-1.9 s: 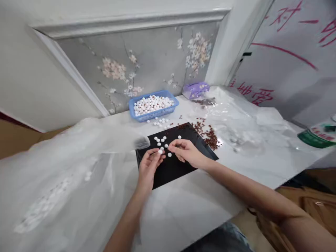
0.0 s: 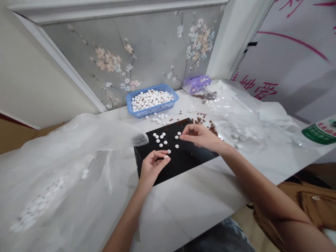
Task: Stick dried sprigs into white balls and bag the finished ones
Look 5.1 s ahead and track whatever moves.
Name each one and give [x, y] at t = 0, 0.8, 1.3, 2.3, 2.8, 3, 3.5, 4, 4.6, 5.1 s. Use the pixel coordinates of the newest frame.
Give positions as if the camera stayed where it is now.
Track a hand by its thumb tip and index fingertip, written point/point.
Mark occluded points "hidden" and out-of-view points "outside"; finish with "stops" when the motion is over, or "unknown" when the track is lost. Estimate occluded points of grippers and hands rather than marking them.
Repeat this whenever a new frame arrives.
left hand: [168, 158]/[165, 159] [168, 157]/[171, 148] [169, 156]/[169, 153] [165, 154]/[164, 153] [165, 154]/[164, 153] [164, 154]/[164, 153] [163, 153]/[162, 146] [168, 157]/[168, 155] [165, 158]/[168, 153] [167, 159]/[170, 154]
right hand: [180, 138]/[184, 139] [192, 138]/[191, 140] [175, 144]/[174, 146] [168, 158]/[168, 152] [168, 156]/[167, 154] [167, 157]/[166, 155] [174, 148]/[171, 145] [196, 141]/[196, 143] [194, 142]/[193, 143] [178, 148]/[177, 150]

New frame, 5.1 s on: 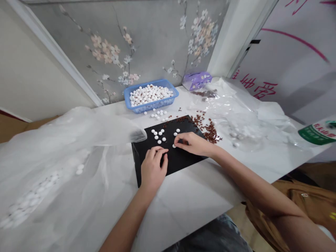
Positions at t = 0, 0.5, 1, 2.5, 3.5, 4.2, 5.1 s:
small white ball: [175, 134] [175, 134] [175, 134] [175, 134] [175, 134] [175, 154] [173, 155]
small white ball: [174, 146] [172, 153] [170, 155] [163, 151] hidden hidden hidden
left hand: [165, 155]/[168, 150] [169, 156]/[169, 154] [169, 156]/[169, 155] [163, 153]/[163, 151] [167, 156]/[169, 152] [172, 157]/[172, 151] [172, 157]/[172, 157]
right hand: [176, 145]/[175, 147] [173, 150]/[173, 152] [171, 152]/[171, 154] [199, 132]/[200, 131] [179, 135]/[180, 137] [174, 150]/[176, 153] [175, 154]/[177, 155]

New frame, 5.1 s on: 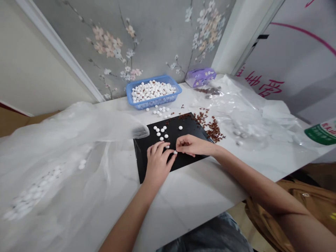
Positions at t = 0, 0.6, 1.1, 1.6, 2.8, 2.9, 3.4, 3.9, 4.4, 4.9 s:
small white ball: [181, 127] [181, 127] [181, 127] [181, 127] [168, 147] [167, 146] [169, 146] [172, 148] stops
left hand: [174, 154]/[174, 153] [174, 154]/[174, 154] [173, 154]/[174, 155] [171, 153]/[171, 155] [168, 150]/[167, 146] [168, 150]/[166, 146] [169, 148]/[168, 146] [170, 149]/[171, 147] stops
right hand: [178, 151]/[179, 152] [176, 151]/[178, 151] [173, 152]/[177, 150] [181, 130]/[184, 125] [192, 154]/[185, 152] [192, 154]/[186, 155] [178, 147]/[178, 147] [174, 145]/[173, 148] [175, 151]/[171, 149] [173, 154]/[171, 149]

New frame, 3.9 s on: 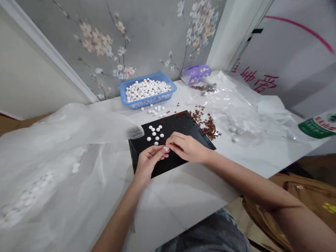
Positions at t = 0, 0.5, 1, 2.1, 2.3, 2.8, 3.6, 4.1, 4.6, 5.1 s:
small white ball: [166, 148] [167, 149] [167, 149] [168, 144] [172, 144] hidden hidden hidden hidden hidden
left hand: [165, 149]/[166, 148] [166, 150]/[167, 149] [165, 150]/[166, 149] [165, 149]/[165, 146] [152, 145]/[151, 140] [155, 146]/[159, 144] [148, 145]/[151, 144] [145, 145]/[149, 145] stops
right hand: [169, 146]/[168, 148] [170, 151]/[166, 150] [168, 154]/[165, 150] [171, 148]/[170, 145] [174, 146]/[173, 143] [161, 156]/[160, 140] [153, 144]/[156, 141] [147, 132]/[154, 129] unknown

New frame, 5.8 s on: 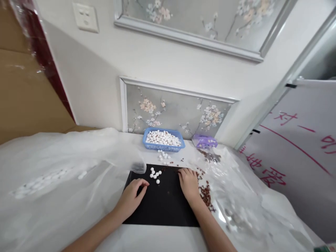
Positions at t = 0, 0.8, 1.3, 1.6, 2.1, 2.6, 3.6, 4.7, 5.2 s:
small white ball: hidden hidden hidden hidden hidden [153, 170] [167, 182] [166, 182] [174, 177]
left hand: [146, 187]/[149, 188] [152, 180]/[150, 163] unknown
right hand: [181, 173]/[177, 173] [178, 175]/[175, 178] [178, 177]/[176, 178] [177, 179]/[175, 181] [178, 179]/[175, 178] [174, 178]/[173, 179] [170, 181]/[169, 181] [167, 186]/[166, 186] [175, 181]/[176, 178]

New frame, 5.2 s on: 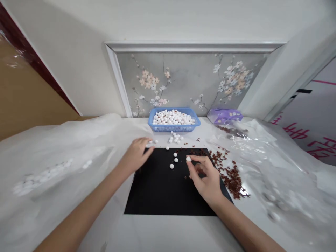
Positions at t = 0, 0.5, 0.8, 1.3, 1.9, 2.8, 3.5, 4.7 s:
small white ball: [188, 159] [193, 156] [191, 158] [184, 162] [183, 163] [178, 166] [175, 169] [177, 174]
left hand: [155, 146]/[154, 142] [150, 142]/[150, 143] [156, 145]/[158, 144] [165, 157]/[166, 151] [188, 191]/[191, 187] [171, 171]/[173, 169] [173, 174]/[180, 166] [177, 178]/[179, 175]
right hand: [189, 163]/[191, 159] [193, 159]/[194, 153] [189, 159]/[192, 157] [183, 164]/[184, 160] [180, 166]/[184, 165] [179, 170]/[178, 165] [177, 169]/[173, 168] [182, 178]/[176, 175]

